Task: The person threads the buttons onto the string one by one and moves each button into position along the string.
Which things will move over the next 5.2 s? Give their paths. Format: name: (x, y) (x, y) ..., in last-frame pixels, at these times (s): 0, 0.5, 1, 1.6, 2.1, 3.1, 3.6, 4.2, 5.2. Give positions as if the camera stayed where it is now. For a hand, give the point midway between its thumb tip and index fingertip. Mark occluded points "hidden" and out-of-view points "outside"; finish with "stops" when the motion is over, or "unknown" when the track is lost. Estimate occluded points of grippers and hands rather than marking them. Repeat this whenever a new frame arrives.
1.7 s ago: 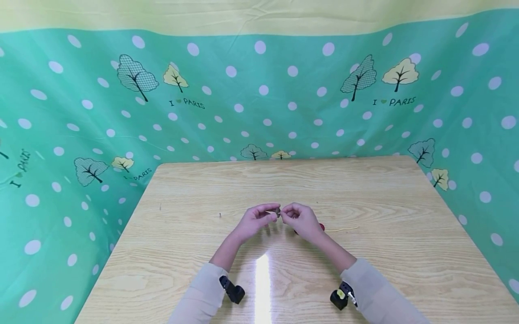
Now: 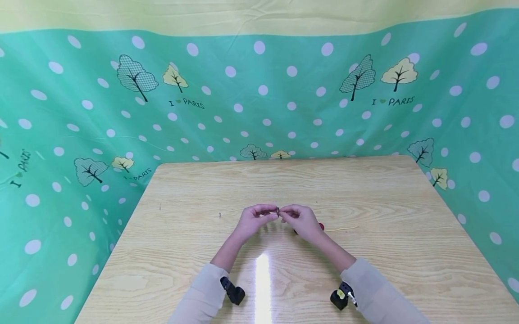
dark brown button: (278, 212) (277, 213) (278, 213) (276, 212) (276, 213) (283, 221) (290, 228) stops
thin string with red buttons: (320, 227) (320, 227) (321, 226) (321, 226) (320, 227) (322, 226) (300, 228) (301, 228) (309, 228)
left hand: (274, 214) (273, 216) (273, 217) (272, 216) (271, 217) (266, 220) (262, 226) (260, 229) (257, 230)
right hand: (277, 216) (277, 217) (277, 217) (275, 217) (273, 217) (278, 223) (284, 231) (288, 233) (323, 228)

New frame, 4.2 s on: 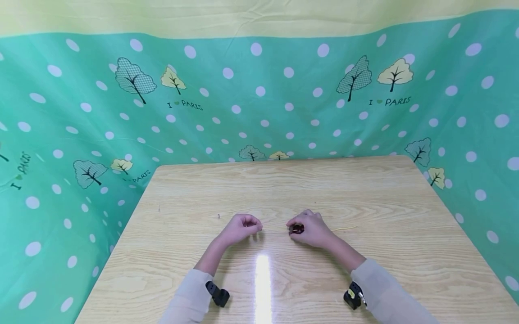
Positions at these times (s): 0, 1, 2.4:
dark brown button: (291, 229) (290, 230) (272, 218)
thin string with red buttons: (299, 229) (307, 228) (290, 216)
left hand: (258, 230) (255, 231) (236, 219)
right hand: (286, 233) (321, 228) (324, 217)

